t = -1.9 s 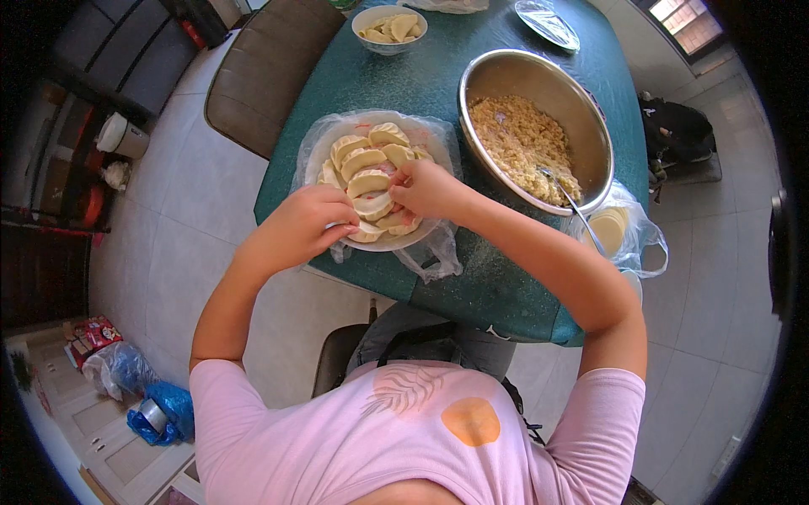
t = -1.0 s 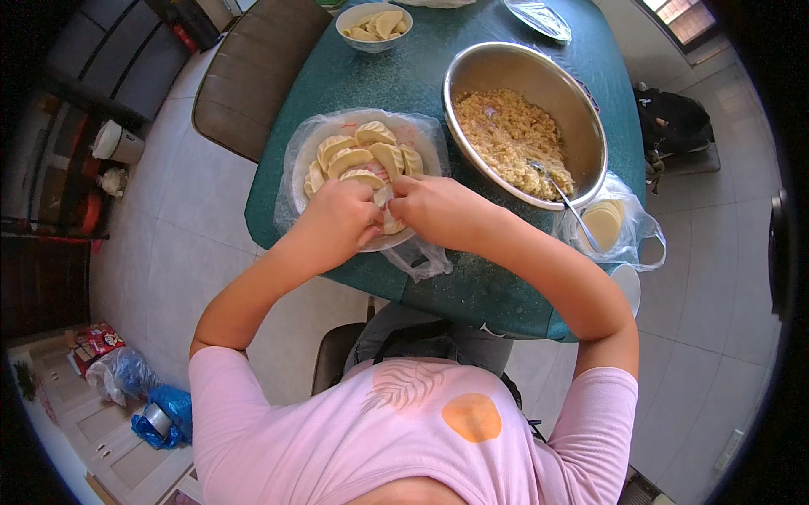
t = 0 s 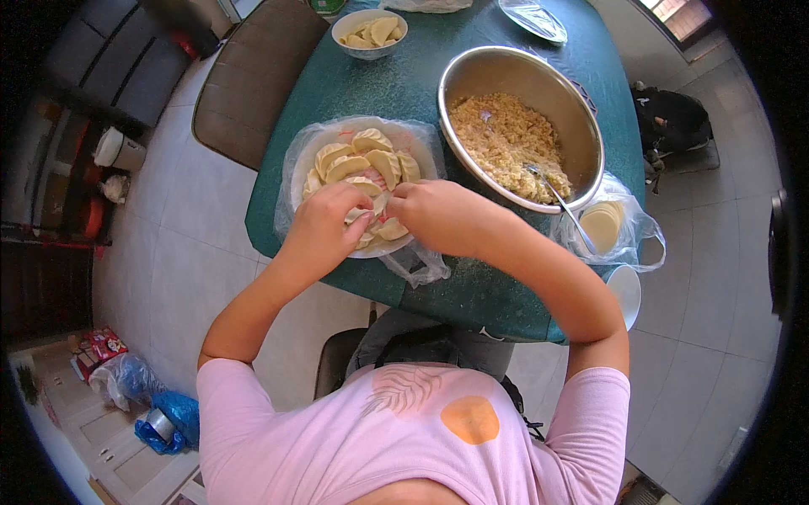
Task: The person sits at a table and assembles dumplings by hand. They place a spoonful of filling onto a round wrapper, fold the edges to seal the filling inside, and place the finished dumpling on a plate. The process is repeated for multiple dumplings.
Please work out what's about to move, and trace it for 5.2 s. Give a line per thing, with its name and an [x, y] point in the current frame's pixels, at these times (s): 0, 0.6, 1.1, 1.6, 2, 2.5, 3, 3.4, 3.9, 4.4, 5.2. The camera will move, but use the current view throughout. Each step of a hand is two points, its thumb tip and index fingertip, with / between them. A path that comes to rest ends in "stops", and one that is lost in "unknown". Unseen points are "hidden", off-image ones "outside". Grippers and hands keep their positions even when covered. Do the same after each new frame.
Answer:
round dumpling wrapper: [597, 230] [597, 230] [590, 230] [607, 239] [557, 336] [465, 291] [460, 283] [465, 282] [465, 282] [466, 281] [465, 274]
metal spoon: [561, 202] [561, 202] [561, 202] [561, 202] [561, 202] [555, 187] [562, 161] [566, 141] [548, 148] [529, 156] [564, 160]
left hand: [369, 221]/[366, 211] [366, 213]/[366, 203] [442, 244]/[448, 237] [520, 298]/[530, 284] [552, 345]/[553, 320] [475, 279]/[474, 265] [459, 266]/[468, 261] [463, 268]/[472, 259] [462, 267]/[472, 259] [464, 268]/[474, 260] [462, 262]/[477, 255]
right hand: [414, 224]/[402, 216] [618, 237]/[617, 233] [605, 223]/[607, 218] [618, 248]/[624, 241] [591, 310]/[601, 289] [569, 235]/[562, 213] [580, 152]/[574, 142] [582, 182]/[577, 161] [587, 172]/[582, 158] [553, 196]/[540, 177] [583, 180]/[577, 170]

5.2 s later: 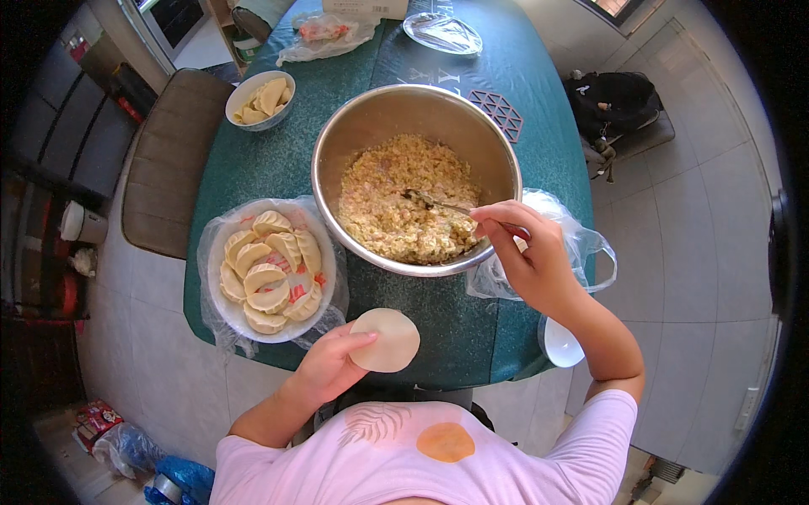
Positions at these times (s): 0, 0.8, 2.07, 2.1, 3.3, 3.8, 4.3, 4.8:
round dumpling wrapper: [384, 340] [358, 303] [414, 226] [414, 226] [388, 217] [424, 251] [539, 355] [564, 371]
metal spoon: [460, 211] [472, 185] [466, 263] [463, 263] [479, 217] [483, 255] stops
left hand: [374, 332]/[393, 318] [346, 296]/[362, 275] [374, 205]/[414, 190] [374, 205]/[414, 190] [346, 197]/[380, 180] [395, 223]/[422, 208] [518, 386]/[553, 333] [543, 392]/[577, 355]
right hand: [488, 227]/[479, 218] [530, 174]/[511, 171] [536, 327]/[522, 310] [534, 329]/[519, 313] [511, 290]/[499, 268] [514, 285]/[497, 259] [562, 337]/[549, 320] [596, 356]/[577, 348]

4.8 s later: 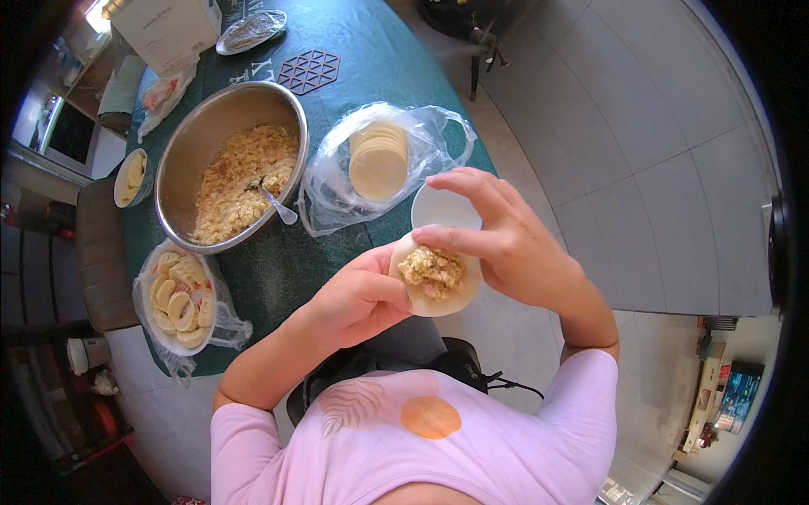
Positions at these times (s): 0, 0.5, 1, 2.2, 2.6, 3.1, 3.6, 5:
round dumpling wrapper: [434, 271] [413, 247] [409, 239] [399, 265] [395, 266] [391, 264] [393, 268] [389, 272]
left hand: [410, 305]/[451, 245] [391, 279]/[423, 219] [365, 229]/[414, 209] [413, 251]/[407, 231] [414, 254]/[411, 241] [415, 258]/[406, 244] [417, 257]/[410, 250] [404, 267]/[403, 252]
right hand: [485, 237]/[427, 238] [509, 241]/[458, 234] [494, 241]/[454, 231] [442, 262]/[444, 241] [435, 263]/[438, 249] [431, 267]/[438, 255] [428, 266]/[431, 256] [430, 273]/[429, 258]

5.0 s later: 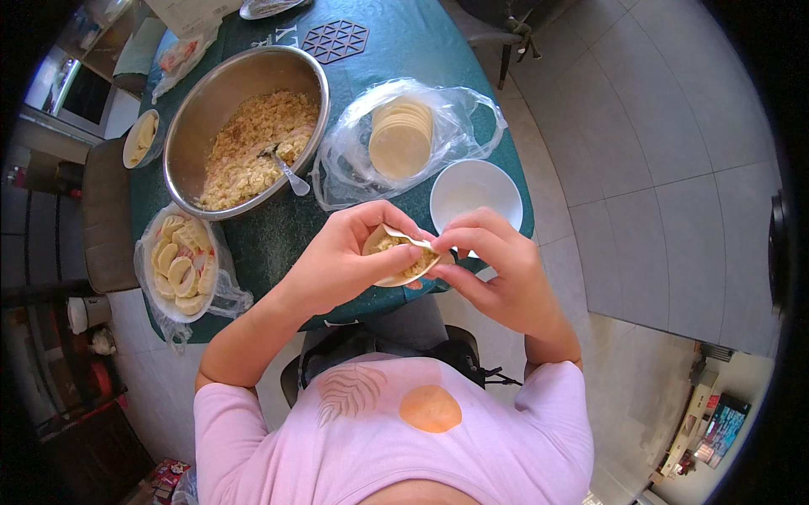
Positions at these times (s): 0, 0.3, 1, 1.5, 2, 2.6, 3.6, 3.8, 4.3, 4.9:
round dumpling wrapper: [401, 256] [396, 254] [410, 255] [403, 251] [413, 250] [408, 252] [408, 249] [409, 249] [420, 245] [422, 241]
left hand: [417, 253]/[418, 237] [421, 253]/[421, 242] [407, 240]/[419, 232] [416, 250]/[423, 240] [410, 247]/[418, 231] [412, 252]/[417, 240] [410, 246]/[415, 234] [412, 249]/[415, 239] [410, 238]/[413, 229] [412, 238]/[412, 232]
right hand: [443, 262]/[445, 246] [440, 260]/[444, 251] [443, 272]/[445, 246] [444, 263]/[441, 252] [451, 259]/[448, 239] [453, 268]/[436, 241] [446, 261]/[434, 238] [440, 252]/[432, 236] [444, 246]/[431, 232] [438, 254]/[433, 234]

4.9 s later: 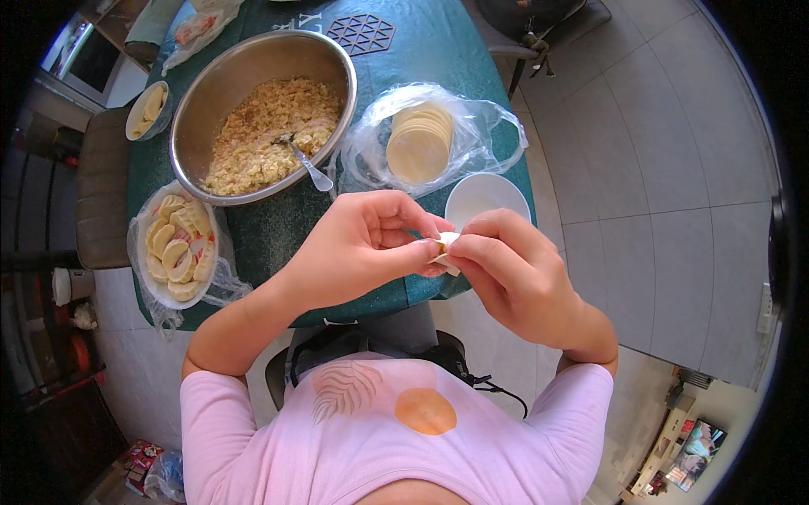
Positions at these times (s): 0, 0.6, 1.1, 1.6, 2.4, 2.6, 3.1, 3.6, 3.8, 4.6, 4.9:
round dumpling wrapper: [445, 251] [440, 238] [432, 245] [428, 248] [422, 249] [417, 253] [407, 260] [349, 267] [302, 262] [225, 291] [180, 293]
left hand: [435, 247]/[435, 241] [437, 263]/[429, 212] [424, 267]/[418, 220] [421, 272]/[418, 225] [416, 268]/[411, 216] [414, 268]/[413, 221] [411, 275]/[415, 231] [333, 266]/[355, 229] [280, 259]/[300, 221] [219, 303]/[215, 272] [186, 305]/[179, 280]
right hand: [458, 265]/[458, 246] [459, 234]/[460, 218] [448, 248]/[452, 225] [445, 243]/[439, 222] [443, 254]/[445, 232] [444, 256]/[452, 238] [451, 264]/[453, 251] [404, 255]/[408, 242] [360, 277]/[362, 264] [229, 309]/[221, 274] [199, 304]/[173, 278]

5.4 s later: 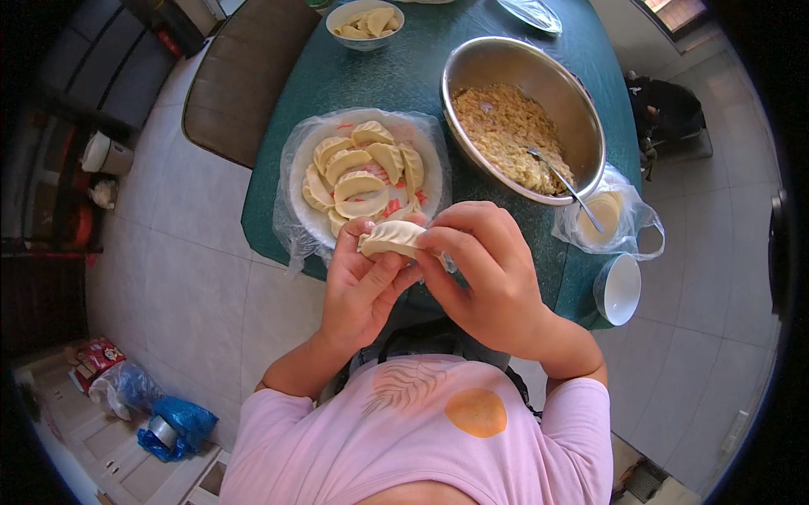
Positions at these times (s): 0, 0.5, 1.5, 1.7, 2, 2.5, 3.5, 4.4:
round dumpling wrapper: [393, 239] [392, 240] [403, 240] [405, 242] [412, 243] [420, 254] [421, 274] [366, 145]
left hand: [387, 253]/[374, 219] [395, 255]/[370, 224] [381, 255]/[382, 208] [396, 259]/[376, 214] [412, 265]/[385, 219] [403, 274]/[387, 224] [421, 293]/[413, 243] [322, 296]/[321, 268]
right hand: [429, 262]/[432, 235] [432, 263]/[427, 236] [443, 271]/[443, 244] [444, 264]/[444, 238] [456, 268]/[447, 236] [458, 284]/[467, 249] [430, 291]/[420, 250] [354, 144]/[361, 135]

